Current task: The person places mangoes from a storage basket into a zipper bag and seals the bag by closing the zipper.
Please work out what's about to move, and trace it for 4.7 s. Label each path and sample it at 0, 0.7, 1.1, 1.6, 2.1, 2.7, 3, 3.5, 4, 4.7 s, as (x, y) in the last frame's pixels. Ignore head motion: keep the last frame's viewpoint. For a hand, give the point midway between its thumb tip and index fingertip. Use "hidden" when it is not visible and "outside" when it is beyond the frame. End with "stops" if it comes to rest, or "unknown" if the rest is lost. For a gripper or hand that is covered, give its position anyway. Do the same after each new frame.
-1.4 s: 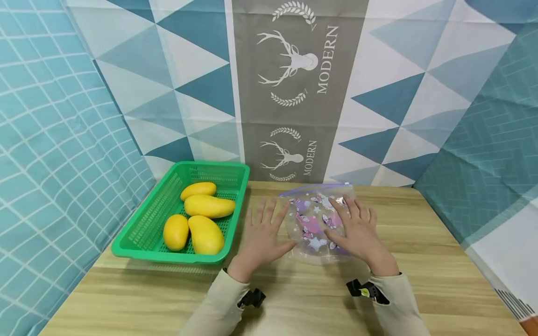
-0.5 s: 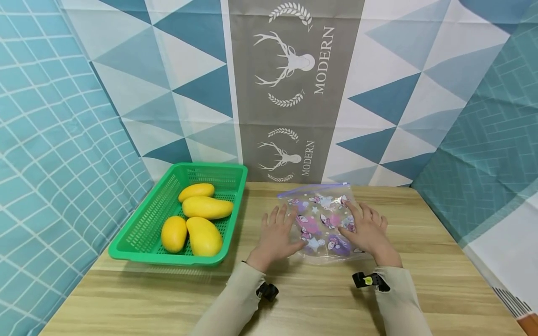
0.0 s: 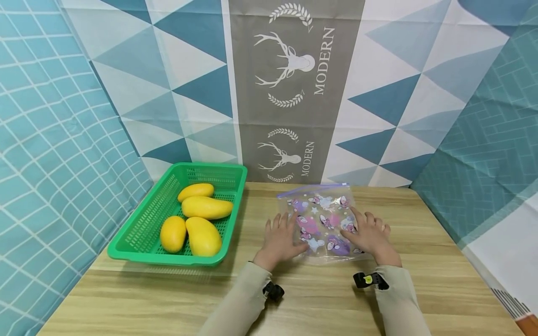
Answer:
clear printed zipper bag with purple zipper: (318, 223) (318, 222) (317, 221) (317, 218) (320, 215) (325, 212) (326, 211) (326, 208) stops
left hand: (298, 230) (298, 237) (297, 238) (297, 236) (298, 233) (299, 232) (298, 222) (291, 202) (292, 182) (296, 168)
right hand: (343, 221) (341, 227) (343, 225) (346, 219) (348, 215) (351, 211) (353, 210) (353, 209) (351, 209) (349, 211)

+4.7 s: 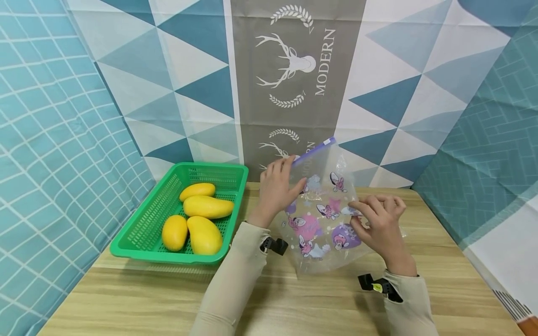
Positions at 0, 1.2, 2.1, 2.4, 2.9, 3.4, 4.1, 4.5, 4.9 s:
clear printed zipper bag with purple zipper: (321, 208) (321, 208) (316, 203) (314, 200) (310, 195) (306, 197) (306, 202) stops
left hand: (296, 168) (299, 169) (302, 168) (304, 166) (306, 166) (309, 172) (308, 179) (305, 182) (303, 188)
right hand: (349, 211) (349, 211) (349, 209) (347, 209) (344, 213) (346, 214) (369, 209) (380, 207) (383, 206)

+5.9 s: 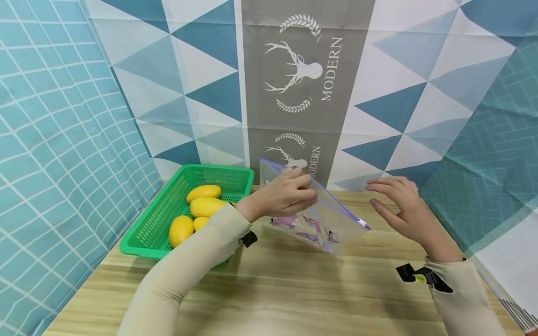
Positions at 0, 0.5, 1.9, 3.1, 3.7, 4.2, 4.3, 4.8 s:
clear printed zipper bag with purple zipper: (309, 210) (312, 213) (323, 220) (330, 229) (334, 228) (339, 225) (340, 225) (344, 231)
left hand: (310, 201) (314, 207) (310, 214) (297, 216) (295, 219) (296, 222) (297, 223) (299, 230)
right hand: (367, 199) (346, 200) (347, 205) (362, 200) (368, 197) (370, 194) (371, 194) (368, 201)

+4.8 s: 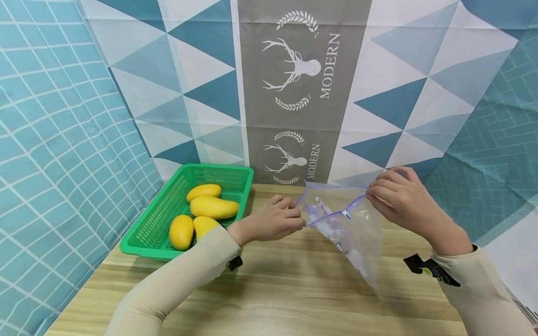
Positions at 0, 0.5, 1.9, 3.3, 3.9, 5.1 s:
left hand: (298, 228) (299, 234) (293, 240) (293, 230) (283, 209) (245, 187)
right hand: (366, 199) (360, 204) (347, 217) stops

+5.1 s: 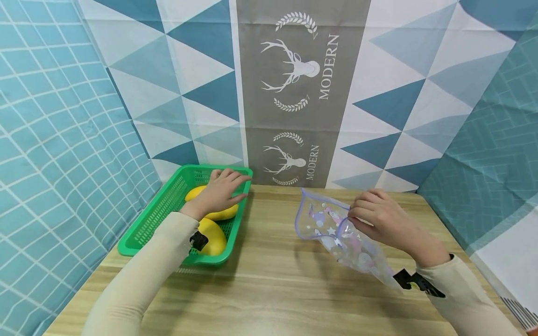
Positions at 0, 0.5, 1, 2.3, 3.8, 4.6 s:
left hand: (244, 188) (223, 184) (205, 183) (198, 188) (211, 202) (207, 208)

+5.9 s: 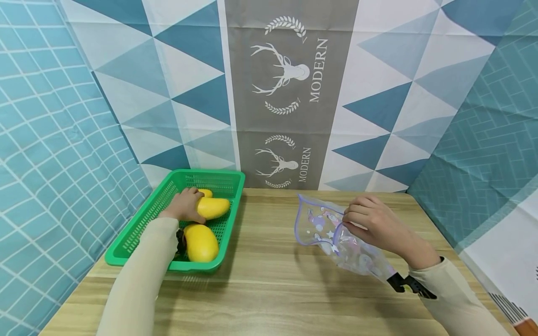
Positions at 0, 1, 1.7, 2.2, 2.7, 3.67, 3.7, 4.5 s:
long yellow mango: (206, 208) (204, 196) (206, 189) (210, 188) (218, 189) (239, 201) (240, 202) (263, 218)
left hand: (198, 207) (196, 197) (199, 190) (203, 188) (211, 189) (233, 202) (234, 203) (256, 216)

